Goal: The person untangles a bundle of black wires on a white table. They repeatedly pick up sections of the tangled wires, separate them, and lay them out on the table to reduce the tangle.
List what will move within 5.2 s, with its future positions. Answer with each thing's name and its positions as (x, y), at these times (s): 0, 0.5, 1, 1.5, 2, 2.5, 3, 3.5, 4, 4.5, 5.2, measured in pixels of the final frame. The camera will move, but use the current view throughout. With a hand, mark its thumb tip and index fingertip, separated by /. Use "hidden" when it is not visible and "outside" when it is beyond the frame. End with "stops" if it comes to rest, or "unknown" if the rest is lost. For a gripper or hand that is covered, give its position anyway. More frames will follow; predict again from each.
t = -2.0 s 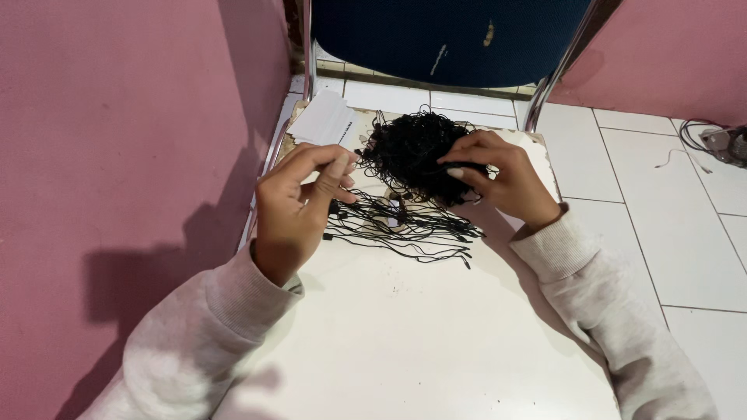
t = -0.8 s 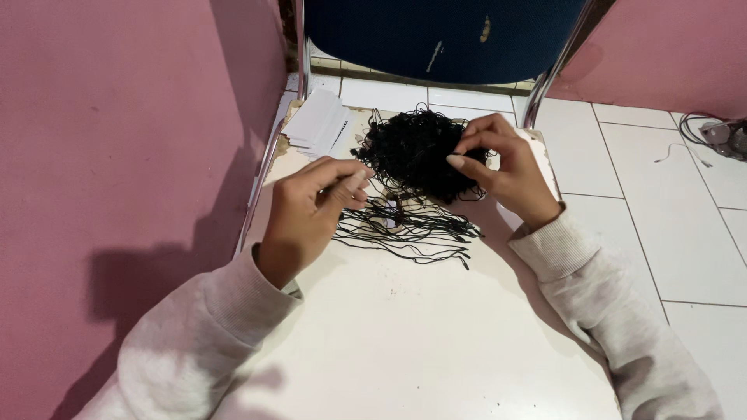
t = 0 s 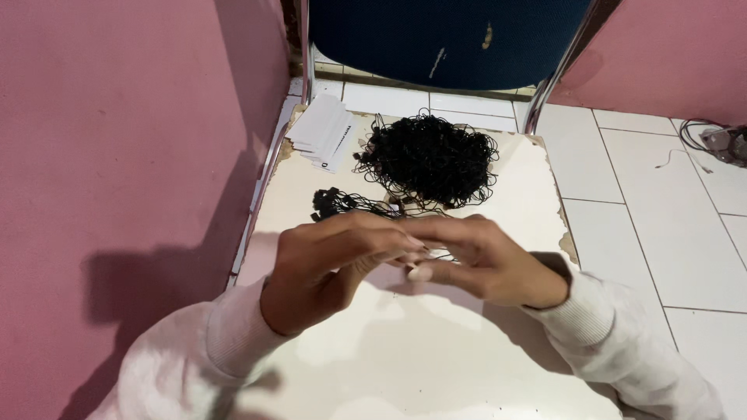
thin black cord: (414, 259) (382, 272) (388, 273) (387, 271) (387, 264) stops
left hand: (385, 246)/(410, 251) (326, 252)/(325, 254) (330, 255)/(331, 254) (335, 252)/(339, 247) (326, 250)/(331, 249) (331, 250)/(333, 230) (345, 226)/(345, 214) (345, 227)/(346, 222) (351, 226)/(349, 221) (428, 178)/(427, 168) (415, 166)/(412, 166)
right hand: (414, 276)/(385, 232) (445, 283)/(443, 285) (456, 288)/(469, 284) (442, 286)/(435, 280) (455, 275)/(453, 280) (449, 266)/(457, 252) (451, 214)/(430, 204) (439, 186)/(427, 172) (409, 189)/(413, 182) (432, 172)/(430, 166) (423, 165)/(427, 163)

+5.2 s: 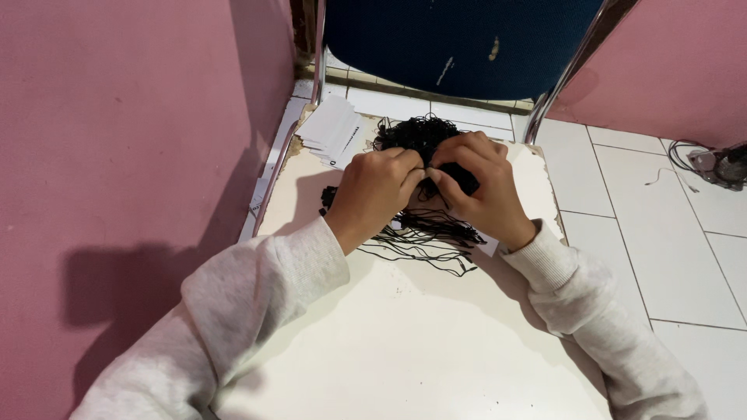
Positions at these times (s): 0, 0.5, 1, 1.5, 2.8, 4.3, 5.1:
thin black cord: (425, 170) (452, 149) (429, 165) (391, 134) (411, 208) hidden hidden
left hand: (421, 169)/(418, 168) (434, 174)/(436, 136) (422, 156)/(436, 151) (372, 114)/(379, 114) (338, 212)/(339, 200) (403, 195)/(400, 190) (436, 190)/(426, 165)
right hand: (430, 167)/(433, 166) (458, 151)/(460, 143) (431, 191)/(439, 145) (446, 168)/(443, 159) (489, 215)/(496, 210) (475, 204)/(452, 201) (440, 175)/(441, 172)

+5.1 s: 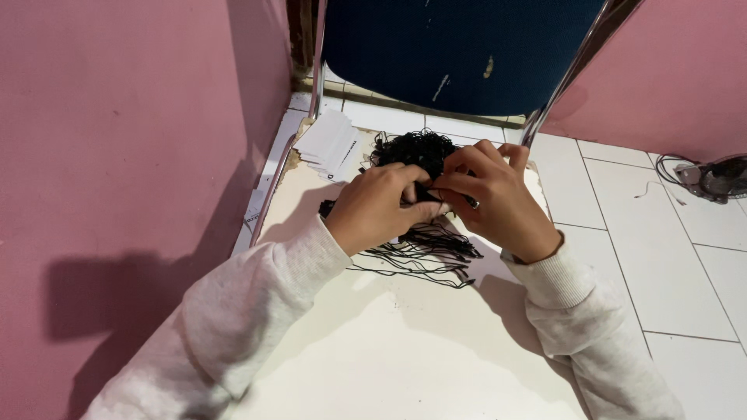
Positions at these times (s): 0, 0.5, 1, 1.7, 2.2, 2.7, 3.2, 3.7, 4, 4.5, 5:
thin black cord: (433, 191) (435, 189) (421, 155) (436, 186) (394, 129) (416, 140) (398, 127) (427, 142) (406, 125) (402, 125) (411, 142)
left hand: (436, 207)/(425, 181) (427, 194)/(426, 195) (415, 140)/(413, 163) (427, 157)/(425, 181) (342, 96)/(364, 118) (376, 111)/(395, 128) (347, 105)/(369, 119) (393, 125)/(407, 141) (360, 103)/(377, 117) (355, 101)/(375, 117) (397, 128)/(403, 141)
right hand: (439, 191)/(440, 189) (436, 194)/(439, 190) (457, 200)/(457, 189) (451, 186)/(449, 178) (478, 170)/(472, 169) (443, 200)/(439, 188) (461, 192)/(458, 173) (436, 205)/(433, 187) (452, 186)/(449, 171) (457, 178)/(455, 158) (474, 148)/(480, 151)

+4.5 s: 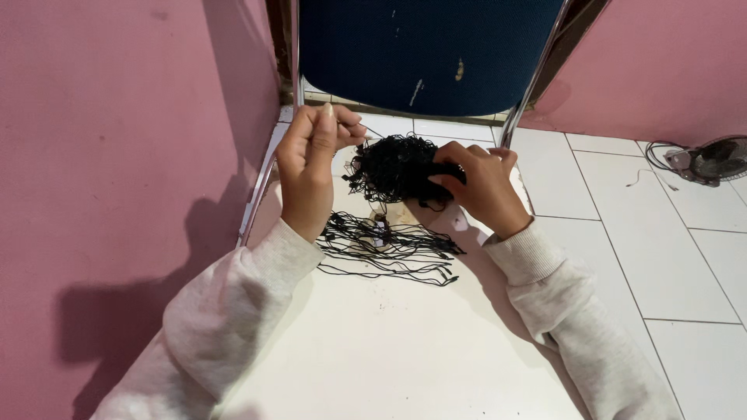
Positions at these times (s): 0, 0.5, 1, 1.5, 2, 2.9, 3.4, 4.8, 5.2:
tangled bundle of black cords: (405, 170) (413, 171) (420, 176) (415, 175) (418, 175) (424, 175) (420, 174) (422, 179) (422, 179)
thin black cord: (372, 131) (385, 147) (385, 156) hidden hidden (365, 152) (351, 147) (385, 261) (386, 270)
left hand: (325, 112)/(347, 125) (370, 135)/(378, 147) (381, 155)/(381, 160) (371, 196)/(367, 196) (384, 185)/(381, 185) (356, 127)/(355, 133) (314, 109)/(313, 110) (317, 256)/(321, 256) (319, 254)/(324, 255)
right hand: (439, 179)/(436, 159) (453, 148)/(459, 150) (460, 144)/(469, 135) (413, 195)/(404, 188) (415, 190)/(408, 176) (447, 145)/(453, 136) (437, 160)/(433, 141) (460, 272)/(447, 259) (457, 270)/(448, 268)

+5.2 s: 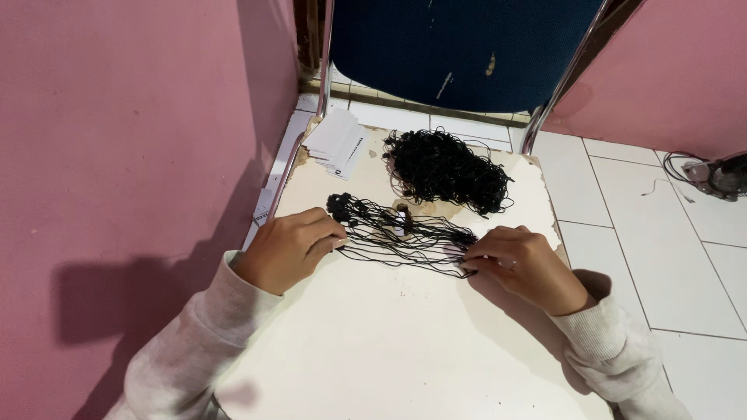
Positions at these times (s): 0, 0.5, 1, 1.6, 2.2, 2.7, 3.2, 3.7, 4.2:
left hand: (338, 237)/(343, 239) (345, 219)/(350, 216) (397, 189)/(392, 185) (343, 239)/(345, 242) (347, 233)/(350, 240) (344, 238)/(342, 247) (387, 192)/(387, 193) (414, 187)/(413, 180) (418, 158)/(417, 165)
right hand: (473, 262)/(464, 259) (478, 234)/(471, 230) (436, 192)/(422, 187) (424, 253)/(413, 244) (425, 223)/(419, 220) (407, 199)/(404, 188) (401, 206)/(414, 194) (411, 179)/(412, 175) (412, 187)/(408, 173)

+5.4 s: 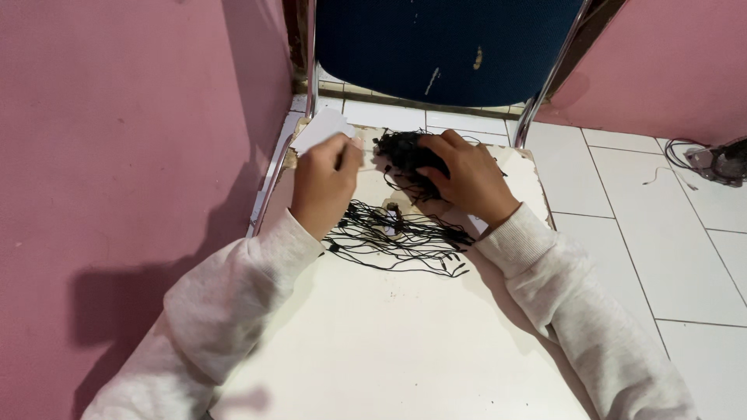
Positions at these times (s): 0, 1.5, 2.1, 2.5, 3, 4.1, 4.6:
thin black cord: (371, 149) (374, 144) (398, 191) (397, 194) (398, 227) hidden hidden
left hand: (358, 145)/(360, 165) (358, 137)/(365, 152) (403, 183)/(400, 187) (374, 187)/(388, 172) (328, 233)/(338, 235) (384, 184)/(373, 179) (385, 178)/(384, 170)
right hand: (426, 170)/(417, 143) (420, 160)/(421, 152) (413, 204)/(383, 151) (427, 203)/(421, 194) (462, 243)/(454, 238) (410, 187)/(405, 149) (408, 169)/(405, 166)

